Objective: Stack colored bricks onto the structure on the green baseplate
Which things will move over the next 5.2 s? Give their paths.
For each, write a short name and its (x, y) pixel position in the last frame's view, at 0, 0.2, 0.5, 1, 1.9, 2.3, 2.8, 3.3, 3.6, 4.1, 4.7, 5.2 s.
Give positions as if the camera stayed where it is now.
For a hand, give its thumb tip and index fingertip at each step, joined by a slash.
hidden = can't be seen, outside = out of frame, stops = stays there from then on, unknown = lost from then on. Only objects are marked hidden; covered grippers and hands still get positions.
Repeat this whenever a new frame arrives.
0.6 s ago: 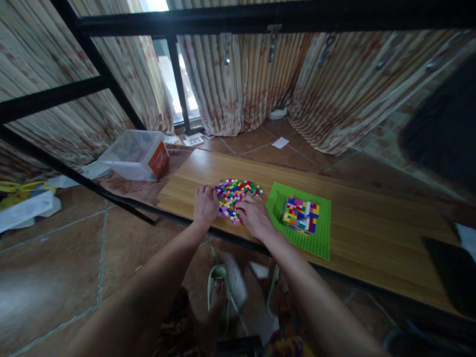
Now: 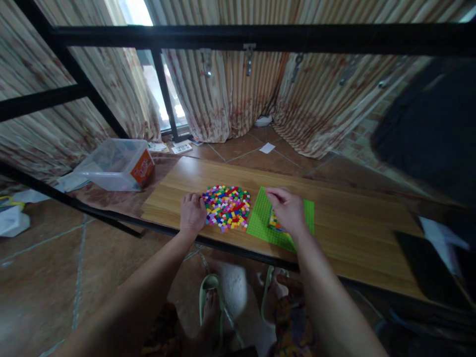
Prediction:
small purple brick: (266, 191) (285, 195) (281, 200) (279, 201) (278, 201) hidden hidden hidden hidden hidden hidden hidden
small orange brick: hidden hidden hidden hidden hidden hidden (240, 226) (240, 217) (249, 208) (244, 208) (260, 202) (286, 199)
right hand: (269, 194)/(263, 193) (287, 195)/(278, 195) (284, 201)/(278, 189) (283, 200)/(276, 187) (282, 201)/(281, 186) (274, 198)/(269, 196) (246, 232)/(241, 235) (243, 220)/(240, 223) (250, 211)/(245, 207) (246, 211)/(240, 214) (259, 203)/(259, 202) (290, 199)/(281, 198)

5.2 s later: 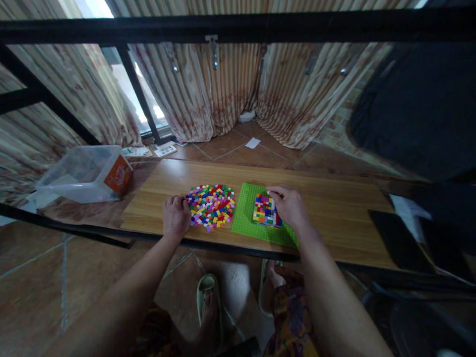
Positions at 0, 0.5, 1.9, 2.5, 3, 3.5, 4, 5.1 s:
small red brick: hidden hidden hidden hidden (230, 212) (229, 204) (274, 190) (263, 197)
right hand: (271, 192)/(264, 192) (266, 196)/(258, 189) (262, 194)/(260, 189) (264, 188)/(260, 186) (232, 214)/(230, 213) (233, 207)/(229, 210) (275, 193)/(271, 192) (265, 197)/(263, 198)

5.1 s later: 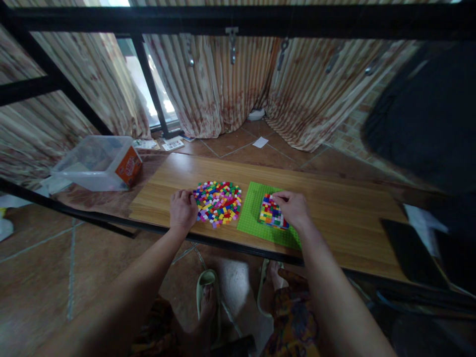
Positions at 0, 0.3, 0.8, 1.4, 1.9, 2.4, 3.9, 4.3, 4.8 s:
small yellow brick: hidden hidden hidden hidden (234, 212) (240, 207) (241, 196) (231, 201) (231, 194)
right hand: (273, 197)/(270, 198) (273, 197)/(270, 198) (288, 187)/(285, 187) (235, 220)/(233, 221) (237, 215)/(232, 210) (242, 210)/(236, 212) (236, 199)/(234, 198) (233, 204)/(227, 202) (231, 197)/(227, 195)

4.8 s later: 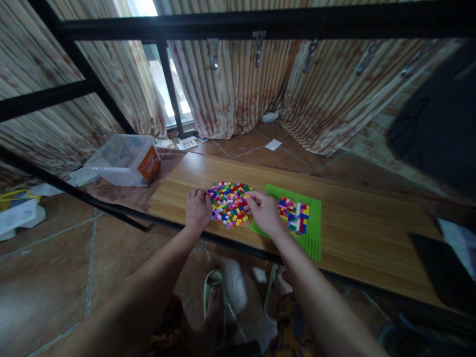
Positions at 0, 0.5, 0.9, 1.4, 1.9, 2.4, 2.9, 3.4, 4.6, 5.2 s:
small yellow brick: (246, 195) (302, 188) (300, 194) (294, 200) (295, 201) (293, 201) (295, 200) hidden hidden hidden
right hand: (247, 199)/(242, 196) (300, 189)/(294, 182) (301, 196)/(296, 193) (296, 201)/(289, 200) (297, 201)/(288, 203) (297, 201)/(288, 201) (297, 195)/(293, 203) (293, 197)/(291, 203) (279, 228)/(291, 193) (304, 196)/(300, 194)

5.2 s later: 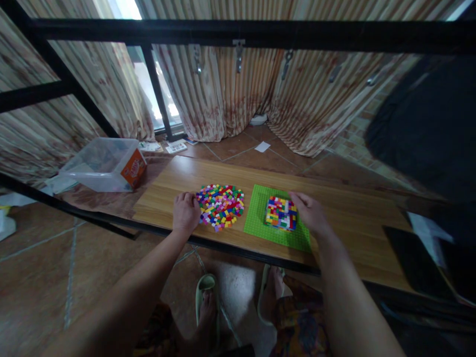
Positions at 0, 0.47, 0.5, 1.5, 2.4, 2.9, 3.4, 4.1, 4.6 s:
long red brick: hidden hidden hidden hidden (237, 205) (237, 206) (237, 207) (243, 194) (243, 197)
right hand: (289, 197)/(286, 195) (281, 196)/(279, 201) (281, 196)/(279, 201) (258, 198)/(252, 197) (237, 207)/(234, 204) (237, 209)/(237, 206) (238, 210)/(237, 209) (233, 199)/(236, 200) (232, 201)/(235, 201)

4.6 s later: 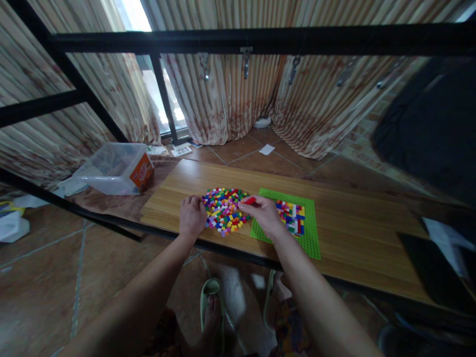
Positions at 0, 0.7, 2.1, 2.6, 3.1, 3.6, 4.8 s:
long red brick: (250, 201) (251, 207) (246, 208) (259, 197) (306, 199) (292, 212) (288, 217)
right hand: (239, 205)/(242, 204) (239, 208)/(239, 205) (242, 209)/(237, 207) (261, 196)/(252, 196) (306, 202)/(306, 206) (291, 210)/(291, 211) (305, 204)/(310, 199)

